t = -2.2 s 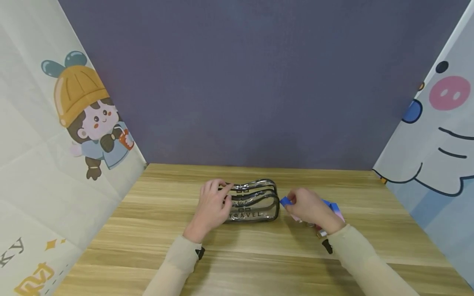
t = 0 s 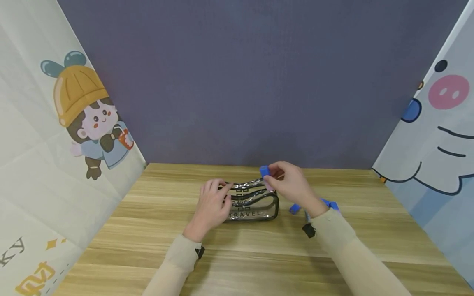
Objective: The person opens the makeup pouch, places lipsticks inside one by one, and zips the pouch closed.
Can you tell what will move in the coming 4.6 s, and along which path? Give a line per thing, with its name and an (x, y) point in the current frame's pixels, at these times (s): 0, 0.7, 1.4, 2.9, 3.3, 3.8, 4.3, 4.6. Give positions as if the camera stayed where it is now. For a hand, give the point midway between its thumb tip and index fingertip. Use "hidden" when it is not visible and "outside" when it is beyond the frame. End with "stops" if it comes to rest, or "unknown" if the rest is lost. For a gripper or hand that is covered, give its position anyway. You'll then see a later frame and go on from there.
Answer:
blue and pink gradient lipstick: (267, 178) (261, 176) (256, 180) (243, 215) stops
right hand: (269, 175) (263, 174) (258, 180) (252, 189) (252, 192) (260, 193) (271, 192) (280, 192)

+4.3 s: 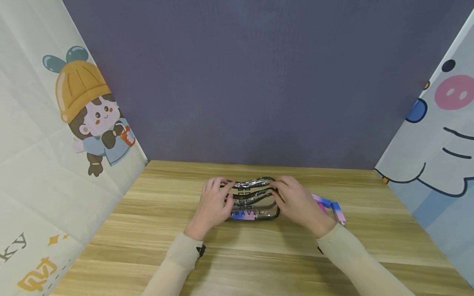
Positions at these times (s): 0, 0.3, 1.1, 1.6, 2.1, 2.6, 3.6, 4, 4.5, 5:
silver-gray lipstick: (311, 211) (311, 211) (311, 211) (311, 211) (311, 211) (317, 200) (314, 198) (309, 201) (292, 222) (288, 221)
right hand: (274, 191) (282, 191) (303, 193) (311, 198) (313, 202) (314, 206) (313, 214) (310, 219) (303, 231) (297, 229)

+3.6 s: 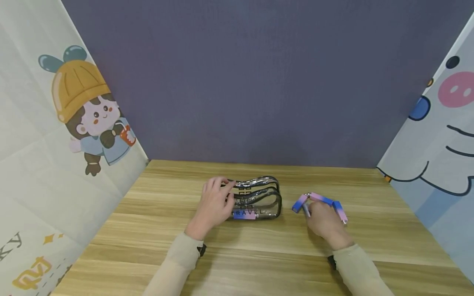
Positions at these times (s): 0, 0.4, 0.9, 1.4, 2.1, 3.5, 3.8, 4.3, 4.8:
silver-gray lipstick: (307, 211) (302, 214) (294, 229) (290, 226) (286, 216) (280, 196) (273, 199) (265, 198) (261, 194)
left hand: (236, 189) (235, 189) (230, 195) (230, 195) (230, 195) (231, 195) (226, 199) (223, 203) (224, 203)
right hand: (313, 219) (310, 224) (302, 237) (296, 234) (290, 223) (285, 198) (278, 202) (270, 201) (267, 196)

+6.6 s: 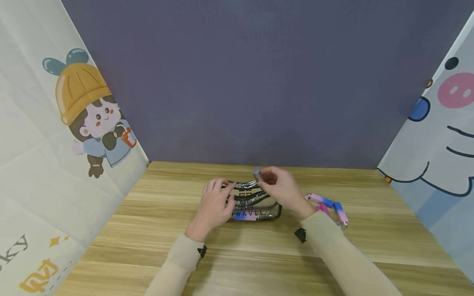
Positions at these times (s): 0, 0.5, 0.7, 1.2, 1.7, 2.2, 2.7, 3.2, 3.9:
silver-gray lipstick: (258, 177) (256, 179) (255, 180) (253, 182) (252, 185) (251, 186) (251, 186) (252, 207) (252, 207)
right hand: (261, 180) (258, 182) (257, 183) (255, 187) stops

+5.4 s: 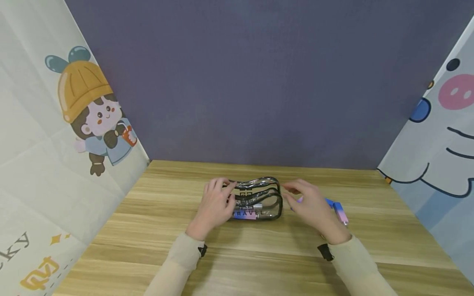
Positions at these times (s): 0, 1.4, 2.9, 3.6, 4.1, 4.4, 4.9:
hot pink lipstick: (321, 213) (321, 213) (314, 215) (309, 213) (307, 210) (305, 206) (302, 199)
right hand: (286, 192) (316, 204) (315, 217) (307, 211) (306, 206) (304, 202) (302, 196)

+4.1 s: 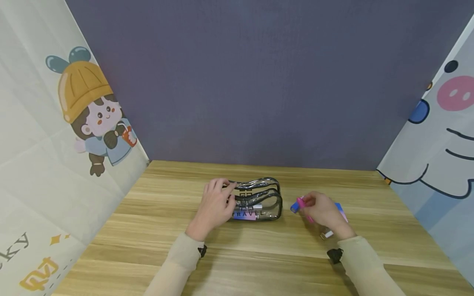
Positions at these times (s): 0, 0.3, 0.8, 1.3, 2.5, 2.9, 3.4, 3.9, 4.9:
hot pink lipstick: (305, 209) (303, 205) (299, 198) (295, 190) (284, 179) (279, 178) (274, 178) (270, 177) (264, 180)
right hand: (305, 207) (303, 203) (301, 196) (298, 189) (286, 177) (281, 177) (275, 177) (271, 177) (265, 178)

